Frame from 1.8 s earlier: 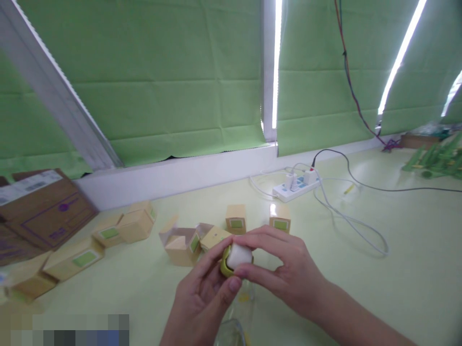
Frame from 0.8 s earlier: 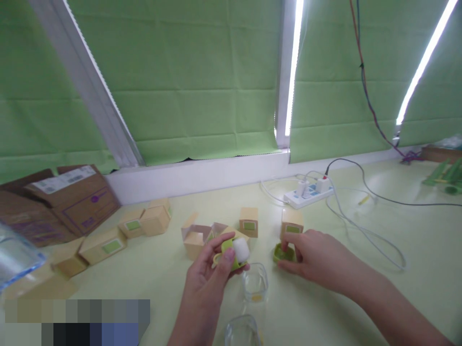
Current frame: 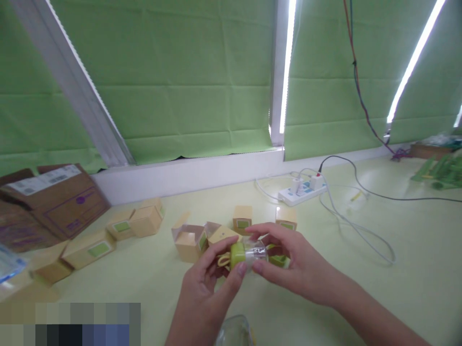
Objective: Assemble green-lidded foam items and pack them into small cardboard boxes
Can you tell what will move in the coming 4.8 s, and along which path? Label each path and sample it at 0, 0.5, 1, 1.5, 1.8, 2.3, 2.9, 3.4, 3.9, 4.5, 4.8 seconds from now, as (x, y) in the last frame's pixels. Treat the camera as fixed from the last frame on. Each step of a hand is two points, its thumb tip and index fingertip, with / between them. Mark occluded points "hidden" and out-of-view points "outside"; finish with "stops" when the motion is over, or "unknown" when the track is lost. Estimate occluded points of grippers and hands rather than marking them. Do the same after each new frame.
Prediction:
green lid with yellow loop: (238, 256) (242, 259) (243, 262) (250, 237) (255, 247) (271, 282) (261, 259) (254, 245) (250, 247) (245, 257) (250, 262)
clear plastic cup: (258, 253) (256, 254) (254, 257) (257, 249) (266, 263) (273, 309) (259, 283) (257, 265) (256, 267) hidden hidden
small cardboard box with green label: (191, 243) (191, 243) (191, 243) (191, 243) (189, 249) (226, 251) (225, 248) (230, 250) (242, 258) (245, 264) (250, 269)
left hand: (245, 262)/(237, 240) (248, 268)/(241, 240) (248, 272)/(240, 244) (189, 247)/(187, 232) (193, 249)/(192, 237) (232, 270)/(235, 251) (230, 270)/(226, 251) (234, 274)/(232, 260) (245, 280)/(239, 267) (236, 269)/(227, 249) (236, 268)/(239, 261)
right hand: (253, 268)/(246, 236) (252, 265)/(244, 242) (245, 268)/(236, 244) (260, 230)/(249, 226) (263, 255)/(247, 240) outside/(255, 264) (274, 297)/(250, 243) (247, 276)/(255, 229) (246, 277)/(248, 228) (247, 274)/(246, 244) (248, 285)/(241, 235)

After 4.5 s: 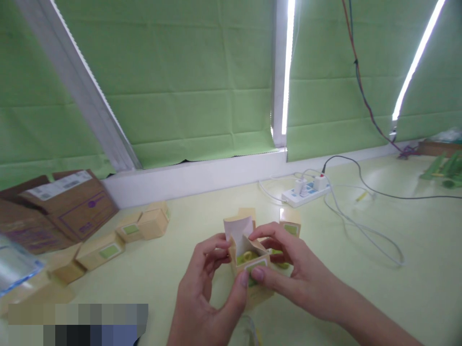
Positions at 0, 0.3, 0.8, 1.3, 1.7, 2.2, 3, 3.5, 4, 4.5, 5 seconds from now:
small cardboard box with green label: (249, 264) (255, 270) (251, 273) (250, 268) (251, 265) (253, 269) (251, 257) (203, 257) (206, 249) stops
small cardboard box with green label: (258, 295) (258, 295) (258, 295) (258, 295) (258, 295) (258, 295) (258, 295) (249, 249) (255, 230) (248, 253) (254, 240)
left hand: (241, 270)/(231, 250) (240, 269)/(243, 262) (216, 247)/(218, 243) (235, 263)/(238, 262) (238, 267)/(243, 268) (236, 266)/(246, 266) (249, 273)/(252, 252) (207, 251)/(200, 250) (189, 248)/(189, 248) (229, 274)/(238, 281) (230, 335)/(227, 290)
right hand: (252, 274)/(249, 245) (252, 285)/(245, 237) (248, 293)/(238, 261) (251, 287)/(247, 266) (253, 284)/(253, 245) (253, 284)/(250, 252) (262, 255)/(259, 242) (263, 259)/(251, 240) (266, 238)/(265, 220) (264, 264)/(254, 245) (268, 337)/(260, 330)

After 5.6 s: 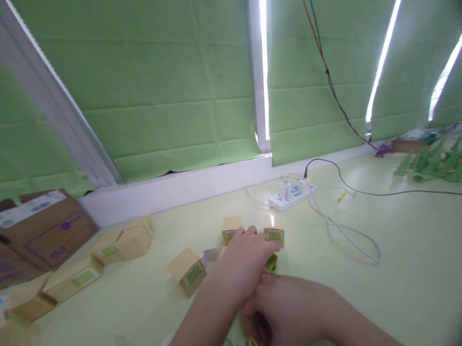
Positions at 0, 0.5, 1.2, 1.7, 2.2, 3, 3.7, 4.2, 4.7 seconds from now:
green square lid: (272, 261) (263, 242) (216, 278) (228, 274) (236, 282) (226, 273) (232, 280) (238, 280) (238, 285)
small yellow loop: (253, 341) (244, 318) (230, 281) (232, 269) hidden hidden hidden (226, 277) (228, 283)
left hand: (266, 263)/(281, 261) (266, 255)/(277, 224) (216, 267)/(222, 256) (218, 267)/(226, 253) (232, 280)/(237, 258) (224, 272)/(225, 254) (232, 280)/(233, 260) (229, 277)/(232, 286) (224, 279)/(228, 295)

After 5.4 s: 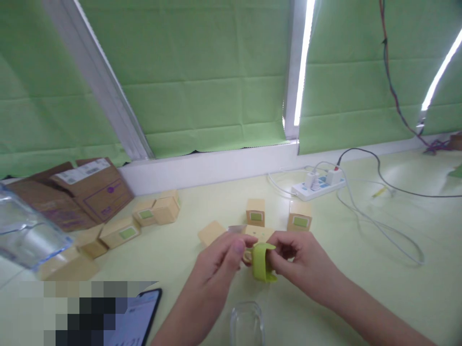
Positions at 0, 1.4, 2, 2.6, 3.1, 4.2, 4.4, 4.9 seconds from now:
green square lid: (263, 261) (245, 266) (257, 283) (239, 266) (242, 259) (252, 236) stops
small yellow loop: (248, 257) (242, 261) (251, 276) (234, 267) hidden (240, 241) stops
white foam piece: hidden (242, 232) (257, 241) (263, 257) (255, 249) (267, 229) (265, 231) (265, 234)
left hand: (248, 246)/(257, 247) (238, 223)/(243, 221) (261, 234)/(248, 220) (237, 229)/(251, 243) (244, 230)/(253, 234) (265, 246)/(257, 221) (262, 244)/(254, 221) (265, 245)/(257, 226)
right hand: (268, 256)/(268, 267) (254, 264)/(243, 253) (255, 254)/(252, 237) (262, 281)/(258, 249) (256, 265)/(247, 238) (269, 234)/(269, 222) (267, 236)/(266, 225) (264, 240)/(262, 231)

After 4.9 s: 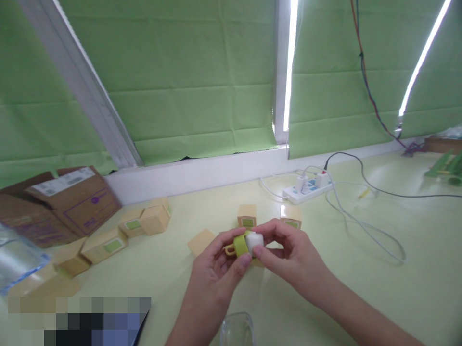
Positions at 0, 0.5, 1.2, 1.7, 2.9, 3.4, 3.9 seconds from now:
white foam piece: (255, 242) (255, 246) (256, 249) (256, 254) (258, 256) (260, 254) (245, 244)
left hand: (254, 255)/(247, 234) (247, 246)/(242, 236) (248, 247)/(250, 232) (244, 249)/(252, 234) (246, 246)/(256, 235) stops
right hand: (254, 249)/(253, 239) (253, 259)/(253, 239) (259, 261)/(250, 241) (258, 264)/(248, 247) (262, 268)/(251, 248) (262, 266)/(254, 244) (261, 252)/(250, 230)

